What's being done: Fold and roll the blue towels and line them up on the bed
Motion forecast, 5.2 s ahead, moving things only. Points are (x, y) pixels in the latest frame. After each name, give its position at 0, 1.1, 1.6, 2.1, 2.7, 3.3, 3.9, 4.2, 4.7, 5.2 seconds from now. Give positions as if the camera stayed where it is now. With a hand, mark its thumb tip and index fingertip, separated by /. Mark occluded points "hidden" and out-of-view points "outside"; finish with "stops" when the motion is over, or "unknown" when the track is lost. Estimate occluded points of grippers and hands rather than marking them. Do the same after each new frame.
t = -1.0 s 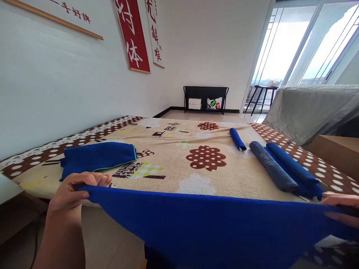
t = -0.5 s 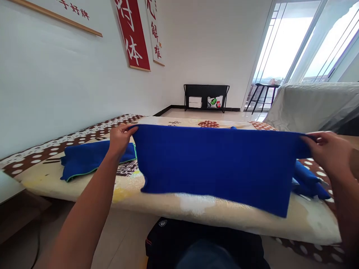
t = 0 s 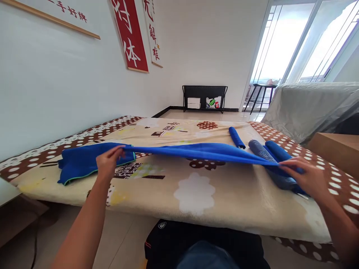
blue towel: (205, 152) (200, 176) stops
left hand: (122, 148)/(121, 145) (112, 193)/(117, 192) unknown
right hand: (283, 167)/(282, 163) (290, 207)/(287, 207) (287, 203)/(292, 212) (293, 207)/(299, 213) (203, 176)/(202, 166) (242, 159)/(243, 157) (247, 159)/(250, 158) unknown

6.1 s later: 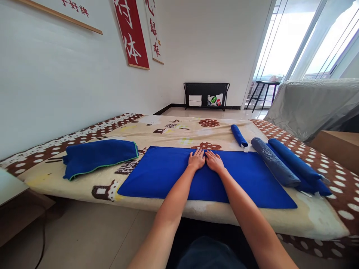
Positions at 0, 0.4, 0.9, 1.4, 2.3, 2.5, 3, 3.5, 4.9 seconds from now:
left hand: (205, 156)/(205, 151) (178, 152)/(176, 148) (158, 152)/(153, 148) (153, 164)/(152, 158) (129, 188)/(130, 179) (167, 178)/(171, 167) (201, 187)/(204, 175) (143, 187)/(142, 176) (183, 173)/(184, 164)
right hand: (203, 160)/(205, 153) (230, 157)/(230, 152) (247, 157)/(251, 154) (252, 170)/(252, 164) unknown

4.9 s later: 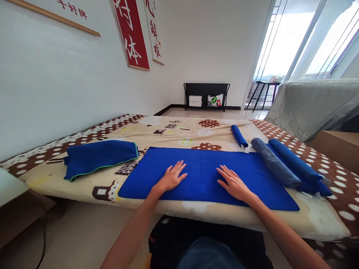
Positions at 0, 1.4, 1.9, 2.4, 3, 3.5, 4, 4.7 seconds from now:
left hand: (184, 174)/(184, 165) (179, 152)/(178, 148) (166, 150)/(164, 146) (204, 155)/(202, 151) (202, 150)/(199, 147) (202, 150)/(200, 147) (203, 150)/(200, 147) (204, 145)/(201, 143)
right hand: (221, 180)/(220, 169) (238, 157)/(238, 152) (233, 157)/(237, 152) (200, 225)/(190, 213) (216, 211)/(207, 197) (221, 218)/(215, 201) (213, 216)/(209, 195) (212, 216)/(205, 198)

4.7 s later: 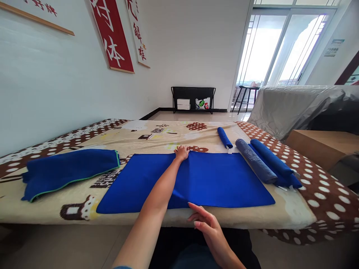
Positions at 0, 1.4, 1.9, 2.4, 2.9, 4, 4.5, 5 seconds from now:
blue towel: (188, 179) (195, 144) (196, 140) (192, 137) (195, 166) (195, 177) stops
left hand: (190, 149)/(188, 147) (143, 106)/(145, 101) (143, 107)/(142, 103) (158, 104)/(155, 104) (160, 186)/(163, 186) (188, 174)/(193, 166) (184, 194)/(182, 182) (182, 168)/(184, 166)
right hand: (195, 222)/(189, 204) (243, 108)/(245, 98) (247, 106)/(247, 105) (228, 105)/(232, 107) (232, 180)/(232, 182) (202, 173)/(198, 170) (210, 193)/(214, 181) (202, 173)/(201, 168)

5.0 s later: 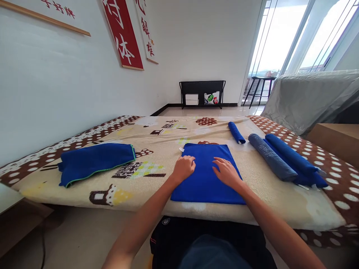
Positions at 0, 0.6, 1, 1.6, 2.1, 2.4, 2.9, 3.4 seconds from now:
left hand: (193, 162)/(196, 160) (194, 153)/(193, 149) (200, 152)/(198, 146) (205, 155)/(203, 150) (208, 197)/(213, 184) (177, 206)/(185, 196) (170, 199)/(177, 193) (174, 198)/(177, 197)
right hand: (214, 167)/(212, 163) (217, 154)/(221, 149) (210, 152)/(212, 147) (211, 155)/(211, 150) (216, 197)/(208, 185) (245, 211)/(238, 199) (251, 207)/(246, 200) (248, 197)/(249, 199)

